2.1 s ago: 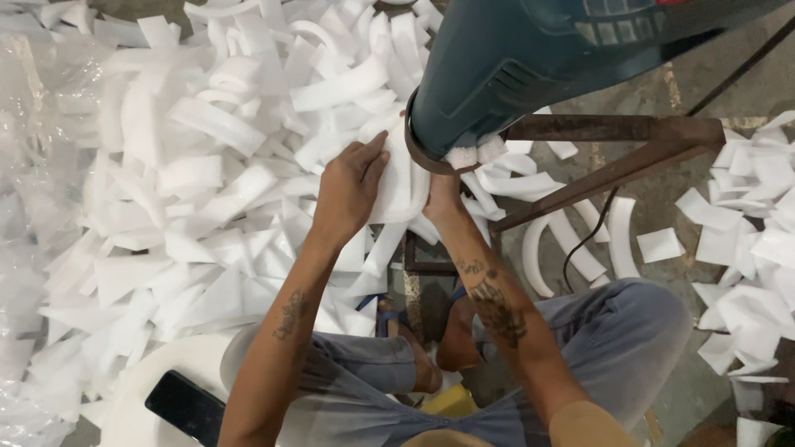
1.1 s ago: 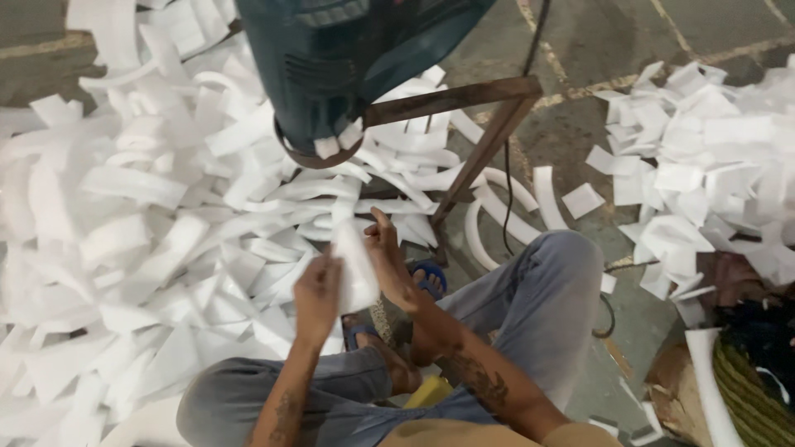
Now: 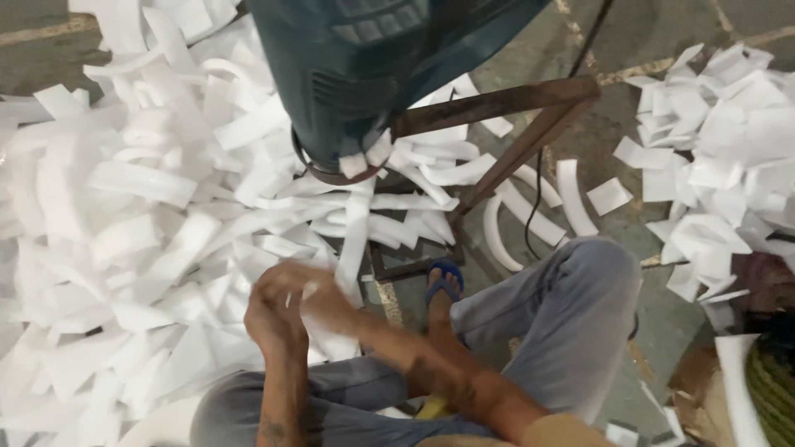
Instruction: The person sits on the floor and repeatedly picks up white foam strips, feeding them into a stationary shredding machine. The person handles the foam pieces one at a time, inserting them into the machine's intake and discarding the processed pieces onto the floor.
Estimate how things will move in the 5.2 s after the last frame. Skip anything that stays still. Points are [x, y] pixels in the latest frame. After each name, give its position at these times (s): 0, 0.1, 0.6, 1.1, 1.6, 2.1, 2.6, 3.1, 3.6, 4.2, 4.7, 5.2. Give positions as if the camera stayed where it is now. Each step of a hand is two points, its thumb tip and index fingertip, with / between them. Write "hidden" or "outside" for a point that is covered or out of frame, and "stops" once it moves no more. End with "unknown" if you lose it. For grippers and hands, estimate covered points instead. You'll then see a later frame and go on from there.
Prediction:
curved white foam strip: [355, 236] [355, 236] [355, 236] [285, 293] [309, 303] [315, 320] [322, 341] [336, 340] [333, 274] [329, 252] [340, 322] [274, 295]
white foam triangle: [431, 227] [431, 227] [431, 227] [431, 227] [396, 229] [342, 272] [350, 287] [362, 291] [357, 226] [357, 211] [361, 283] [324, 282]
left hand: [255, 284]/[271, 270] [237, 287]/[259, 269] [291, 266]/[299, 261] [257, 259]/[277, 251] [283, 258]/[313, 256] [300, 264]/[319, 242] [317, 275]/[316, 241] [315, 278]/[324, 243] [264, 207]/[321, 177] [266, 184]/[313, 155] [327, 283]/[319, 242] [248, 252]/[260, 246]
right hand: [296, 276]/[301, 254] [344, 248]/[351, 224] [373, 255]/[377, 237] [395, 223]/[400, 219] [397, 241]/[412, 229] [351, 282]/[344, 240] [358, 304]/[354, 258] [361, 305]/[359, 254] [355, 229]/[354, 186] [352, 208]/[357, 184] [358, 294]/[353, 247] [368, 286]/[347, 278]

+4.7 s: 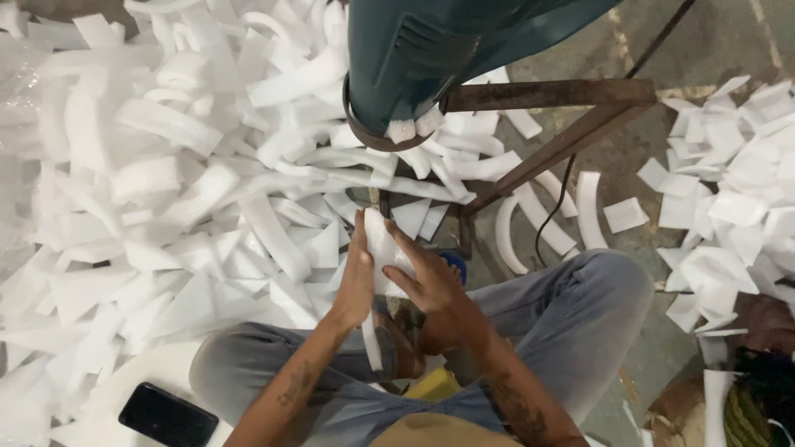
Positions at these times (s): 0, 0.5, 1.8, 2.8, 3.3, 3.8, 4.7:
curved white foam strip: [370, 288] [311, 251] [364, 290] [362, 300] [366, 267] [363, 220] [372, 278]
white foam triangle: [390, 258] [350, 253] [394, 321] [391, 327] [396, 294] [391, 229] [388, 294]
white foam triangle: [411, 216] [411, 216] [400, 250] [390, 258] [395, 233] [387, 186] [395, 232]
left hand: [363, 250]/[357, 212] [287, 207]/[297, 205] [365, 226]/[376, 209] [367, 238]/[368, 206] [325, 203]/[370, 179] [308, 126]/[366, 109] [373, 265]/[358, 218]
right hand: [388, 267]/[390, 222] [391, 265]/[374, 252] [411, 259]/[411, 219] [398, 277]/[404, 229] [393, 242]/[398, 197] [389, 172]/[395, 155] [411, 245]/[418, 210]

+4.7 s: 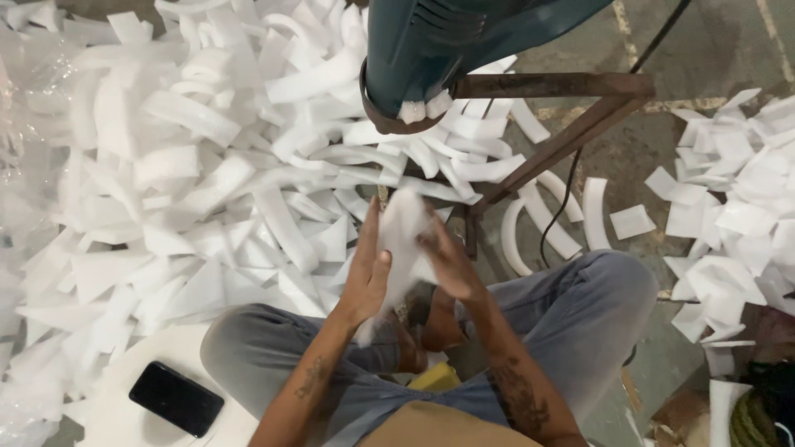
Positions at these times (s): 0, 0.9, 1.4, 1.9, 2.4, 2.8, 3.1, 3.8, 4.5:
curved white foam strip: [383, 267] [447, 263] [427, 282] [426, 279] [424, 273] [406, 219] [404, 187] [423, 273] [400, 235]
white foam triangle: [397, 283] [431, 230] [415, 245] [414, 242] [409, 240] [391, 185] [384, 153] [412, 239] [376, 215]
white foam triangle: [405, 226] [405, 276] [405, 273] [403, 271] [397, 269] [378, 212] [373, 177] [400, 263] [369, 240]
left hand: [385, 250]/[371, 208] [388, 263]/[397, 253] [403, 260]/[398, 223] [404, 260]/[402, 224] [396, 248]/[396, 218] [373, 185]/[372, 156] [370, 143]/[368, 112] [397, 245]/[395, 216] [359, 234]/[360, 214]
right hand: [421, 238]/[428, 206] [463, 214]/[471, 180] [437, 230]/[432, 199] [435, 221]/[427, 194] [432, 204]/[405, 198] [408, 144]/[384, 134] [400, 104]/[380, 92] [437, 227]/[442, 195] [414, 327]/[403, 302]

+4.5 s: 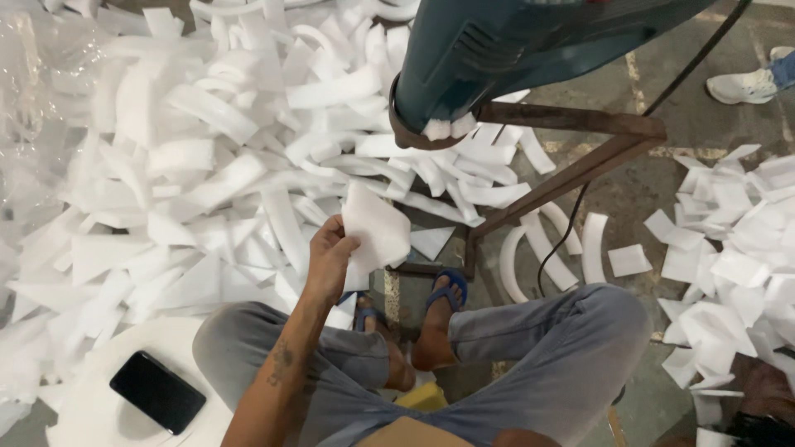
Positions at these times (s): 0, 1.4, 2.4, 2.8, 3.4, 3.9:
curved white foam strip: [397, 246] [429, 297] [410, 236] [408, 199] [401, 280] [276, 194]
white foam triangle: [375, 223] [420, 262] [396, 202] [389, 170] [387, 255] [267, 194]
white foam triangle: [366, 248] [407, 287] [381, 230] [375, 191] [376, 276] [251, 208]
left hand: [357, 241]/[359, 222] [410, 267]/[415, 235] [381, 196]/[382, 172] [381, 151]/[383, 125] [374, 245]/[373, 224] [270, 224]/[276, 216]
right hand: [406, 339]/[397, 314] [444, 248]/[441, 216] [418, 169]/[396, 157] [418, 133]/[404, 119] [407, 234]/[403, 210] [356, 211]/[346, 205]

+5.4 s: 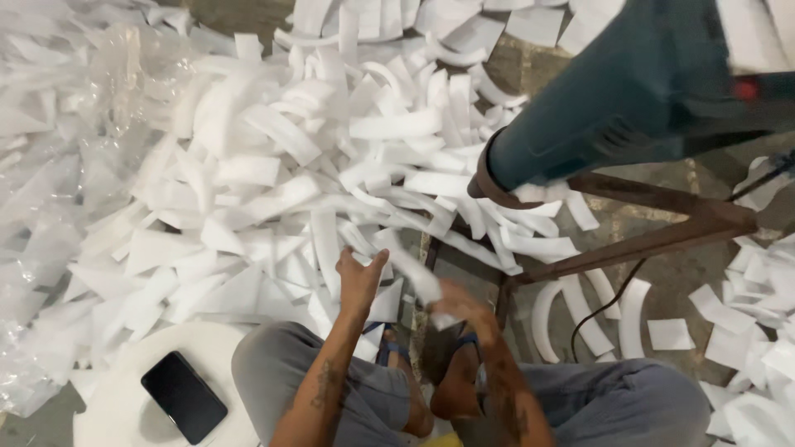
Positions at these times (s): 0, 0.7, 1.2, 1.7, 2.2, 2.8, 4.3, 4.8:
curved white foam strip: [416, 273] [389, 364] [426, 397] [449, 375] [483, 268] [487, 267] [375, 272] [389, 291]
white foam triangle: hidden [470, 318] [449, 329] [453, 319] [459, 248] [455, 267] [401, 307] [407, 320]
left hand: [383, 252]/[354, 247] [382, 255]/[416, 259] [425, 276]/[437, 252] [416, 260]/[447, 251] [414, 180]/[467, 190] [422, 210]/[448, 196] [364, 227]/[371, 216] [392, 227]/[406, 239]
right hand: [421, 311]/[422, 289] [487, 328]/[496, 287] [458, 327]/[461, 287] [445, 323]/[463, 276] [457, 243]/[468, 210] [443, 266]/[470, 223] [365, 316]/[359, 299] [455, 274]/[466, 256]

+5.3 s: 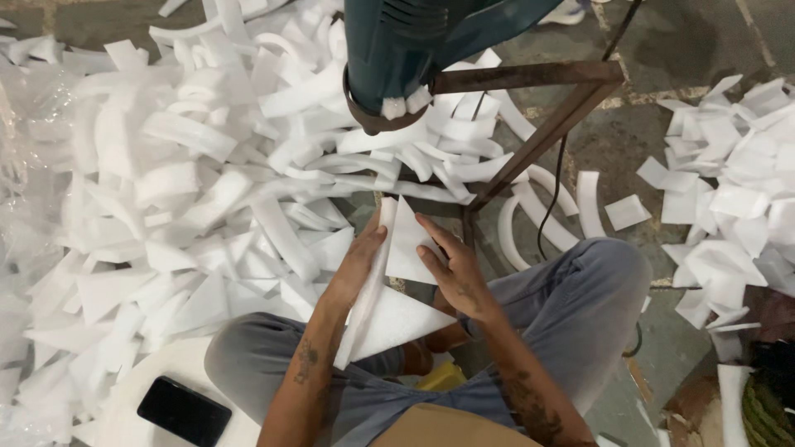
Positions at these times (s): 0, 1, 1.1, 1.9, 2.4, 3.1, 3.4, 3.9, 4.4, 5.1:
curved white foam strip: [369, 283] [366, 285] [364, 283] [350, 219] [355, 280] [392, 268] [411, 195] [386, 243] [422, 262] [414, 292]
white foam triangle: [400, 320] [394, 312] [398, 315] [393, 225] [376, 295] [392, 315] [422, 227] [355, 218] [409, 228] [401, 253]
white foam triangle: [409, 248] [398, 252] [397, 250] [386, 178] [369, 242] [394, 242] [370, 201] [365, 275] [388, 284] [391, 286]
left hand: [383, 227]/[386, 202] [357, 216]/[378, 202] [342, 218]/[377, 203] [314, 117]/[366, 119] [338, 239]/[332, 201] [404, 274]/[370, 230] [414, 298]/[406, 295] [361, 271]/[366, 268] [378, 272]/[370, 255] [387, 259]/[386, 224]
right hand: [416, 249]/[417, 215] [393, 263]/[403, 216] [392, 260]/[399, 210] [386, 168]/[382, 151] [364, 255]/[362, 203] [393, 258]/[402, 213] [438, 228]/[440, 228] [408, 283]/[416, 266] [419, 251]/[436, 219] [420, 229]/[418, 190]

